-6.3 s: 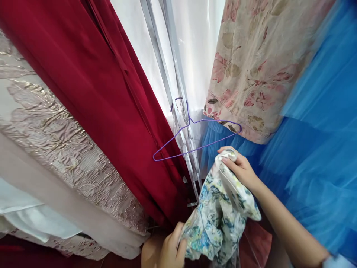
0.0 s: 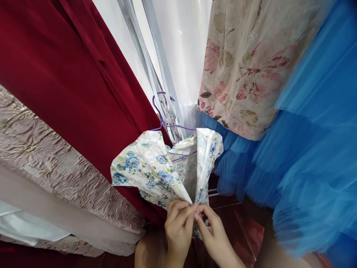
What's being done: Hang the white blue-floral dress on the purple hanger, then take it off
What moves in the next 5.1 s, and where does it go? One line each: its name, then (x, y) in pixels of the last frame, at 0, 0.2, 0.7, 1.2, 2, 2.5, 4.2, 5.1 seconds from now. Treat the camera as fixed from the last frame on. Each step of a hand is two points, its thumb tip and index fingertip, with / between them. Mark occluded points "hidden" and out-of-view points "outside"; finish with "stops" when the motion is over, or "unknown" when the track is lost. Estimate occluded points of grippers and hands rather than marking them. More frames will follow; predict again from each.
white blue-floral dress: (170, 171) (185, 175) (184, 179) (175, 195) (173, 190) (174, 180) (202, 215) (180, 179)
left hand: (190, 208)/(197, 203) (180, 179)/(181, 173) (169, 140)/(171, 137) (169, 157)/(177, 156) (163, 154)/(157, 170) (99, 155)/(89, 169) unknown
right hand: (197, 215)/(195, 220) (197, 221)/(198, 229) (203, 225)/(205, 233) (176, 161)/(173, 165) (170, 156)/(172, 165) (184, 193)/(186, 203) (224, 164)/(223, 168) (208, 143)/(204, 147)

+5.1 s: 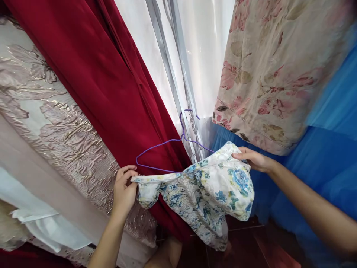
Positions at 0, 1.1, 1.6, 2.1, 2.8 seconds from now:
white blue-floral dress: (204, 192) (207, 192) (207, 198) (215, 205) (224, 197)
left hand: (137, 177)/(139, 179) (157, 153)/(153, 150) (160, 154)/(161, 152) (163, 159)/(165, 156) (157, 162)/(157, 153)

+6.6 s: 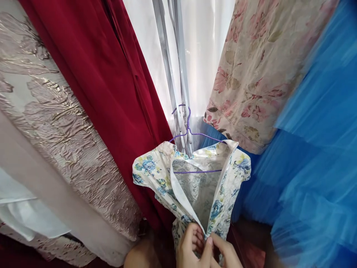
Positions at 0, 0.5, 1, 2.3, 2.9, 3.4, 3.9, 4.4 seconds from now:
white blue-floral dress: (192, 195) (192, 195) (190, 188) (193, 188) (196, 182) (196, 178) (192, 180) (192, 182)
left hand: (211, 237)/(205, 238) (203, 237)/(204, 242) (200, 231)/(202, 235) (196, 222)/(195, 235) (206, 222)/(206, 220) unknown

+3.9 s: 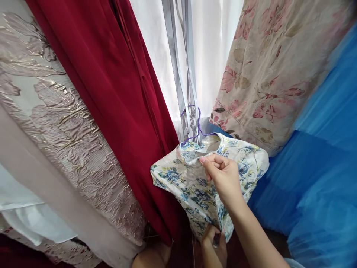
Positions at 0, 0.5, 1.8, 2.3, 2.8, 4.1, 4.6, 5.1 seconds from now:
white blue-floral dress: (205, 186) (205, 189) (211, 184) (234, 187) (249, 217) (246, 255) (216, 235) (201, 224)
right hand: (201, 159)/(201, 168) (204, 164)/(202, 171) (218, 218)/(222, 226) (216, 229)/(223, 237) (222, 229)/(228, 239) (252, 262)/(241, 235) (239, 172)/(236, 162) (219, 165)/(209, 161)

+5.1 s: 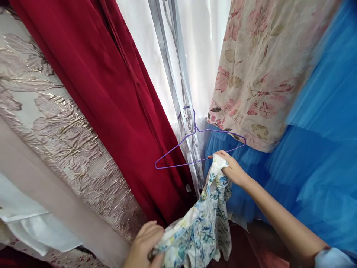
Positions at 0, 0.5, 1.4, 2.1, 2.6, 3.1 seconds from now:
white blue-floral dress: (204, 223) (194, 210) (200, 210) (224, 203) (218, 205) (208, 200)
left hand: (159, 243)/(164, 242) (136, 186)/(146, 176) (162, 156)/(166, 153) (170, 153)/(170, 154) (168, 155)/(169, 154) (164, 155)/(153, 155)
right hand: (218, 163)/(208, 161) (225, 173)/(214, 171) (222, 187)/(213, 188) (257, 146)/(254, 137) unknown

